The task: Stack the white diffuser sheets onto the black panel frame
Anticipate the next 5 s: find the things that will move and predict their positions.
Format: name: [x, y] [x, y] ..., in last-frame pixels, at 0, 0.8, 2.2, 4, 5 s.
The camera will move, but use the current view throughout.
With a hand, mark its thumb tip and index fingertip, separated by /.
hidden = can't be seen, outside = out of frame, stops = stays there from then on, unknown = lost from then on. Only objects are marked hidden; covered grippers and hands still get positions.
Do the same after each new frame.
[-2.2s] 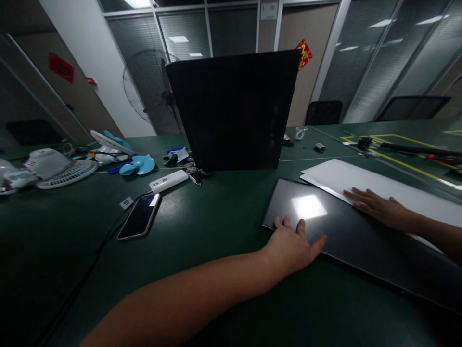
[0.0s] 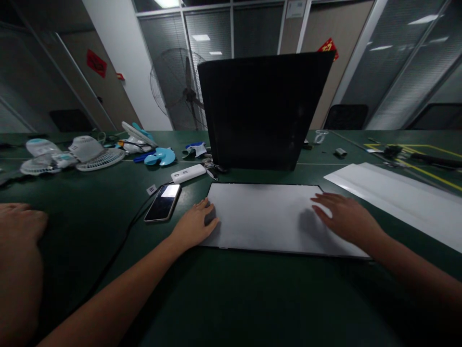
translucent diffuser sheet: [398, 198] [418, 208] [282, 216] stops
translucent diffuser sheet: hidden hidden [408, 202] [404, 199] [285, 218]
left hand: [219, 219]/[216, 206] [226, 255]/[237, 220] [224, 234]/[227, 214] [223, 223]/[223, 208] [221, 219]/[219, 203]
right hand: [317, 210]/[313, 201] [382, 203]/[383, 209] [316, 228]/[304, 209] [384, 195]/[383, 186] [306, 232]/[294, 209]

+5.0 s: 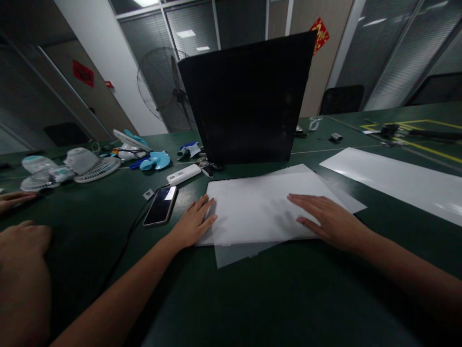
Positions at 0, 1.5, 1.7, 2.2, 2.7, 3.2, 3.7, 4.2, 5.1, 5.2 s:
translucent diffuser sheet: [274, 209] [278, 204] [279, 196] [280, 197] [273, 208] [272, 207] stops
glossy white sheet: [397, 180] [397, 180] [397, 180] [397, 180] [397, 180] [397, 180] [397, 180] [397, 180] [413, 184] [413, 184]
right hand: [300, 221]/[287, 199] [339, 191]/[344, 183] [347, 185]/[348, 178] [343, 194]/[338, 188] [341, 195]/[333, 188] [340, 196]/[333, 188] [336, 196]/[330, 190] [365, 183]/[369, 176] [374, 185]/[380, 180] [377, 184]/[382, 179]

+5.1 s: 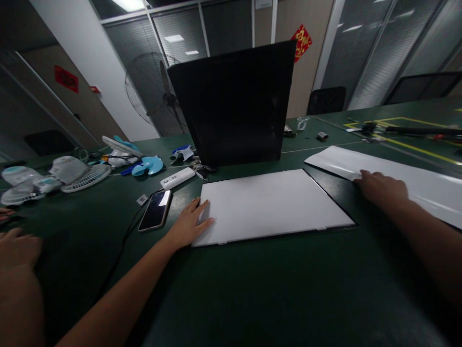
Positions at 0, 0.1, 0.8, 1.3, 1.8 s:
glossy white sheet: [386, 175] [386, 175] [297, 185] [284, 201] [279, 202]
right hand: [357, 179]/[362, 174] [358, 178]/[364, 173] [311, 198]/[297, 188] [296, 210]/[287, 199] [323, 185]/[332, 184]

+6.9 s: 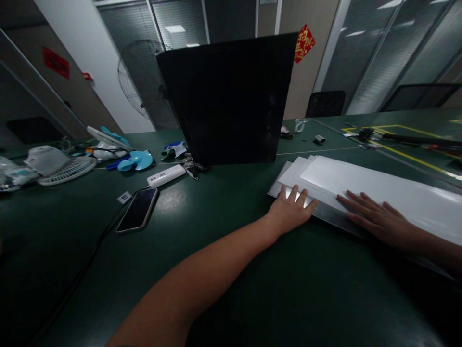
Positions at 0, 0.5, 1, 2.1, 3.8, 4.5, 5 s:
black panel frame: [343, 222] [326, 221] [258, 210] stops
translucent diffuser sheet: [346, 218] [380, 189] hidden [256, 208] stops
glossy white sheet: [379, 193] [380, 175] [380, 175] [380, 175] hidden [285, 206] [276, 206]
left hand: [305, 209]/[316, 201] [267, 244]/[280, 226] [211, 250]/[230, 228] [195, 215]/[193, 202] stops
right hand: [351, 215]/[340, 198] [385, 203]/[372, 193] unknown

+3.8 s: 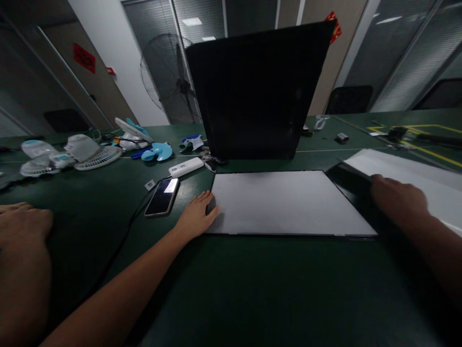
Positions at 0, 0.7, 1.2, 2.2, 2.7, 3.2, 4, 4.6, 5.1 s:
translucent diffuser sheet: hidden [410, 177] [410, 177] [410, 177] [410, 177] [412, 184] [368, 177] [297, 196] [286, 198]
glossy white sheet: hidden [313, 201] [297, 202] [279, 201] [279, 201] [279, 201] [279, 201] [279, 201] hidden

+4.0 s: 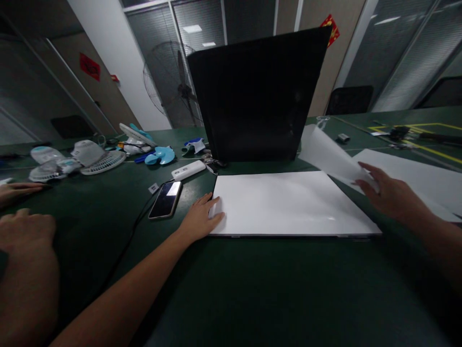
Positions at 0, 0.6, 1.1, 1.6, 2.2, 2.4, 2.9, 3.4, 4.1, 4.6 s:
translucent diffuser sheet: [415, 177] [415, 177] [415, 177] [415, 177] [415, 177] [415, 177] [419, 181] [422, 184] [304, 203] [293, 203]
translucent diffuser sheet: [368, 177] [298, 197] [287, 200] [276, 203] stops
right hand: [358, 182]/[360, 164] [308, 224]/[296, 211] [305, 215]/[297, 196] [311, 209]/[305, 198] [311, 206]/[309, 202] [323, 196]/[320, 194] [380, 186]/[393, 183] [381, 185]/[381, 189] [302, 235]/[287, 223] [335, 190]/[343, 180]

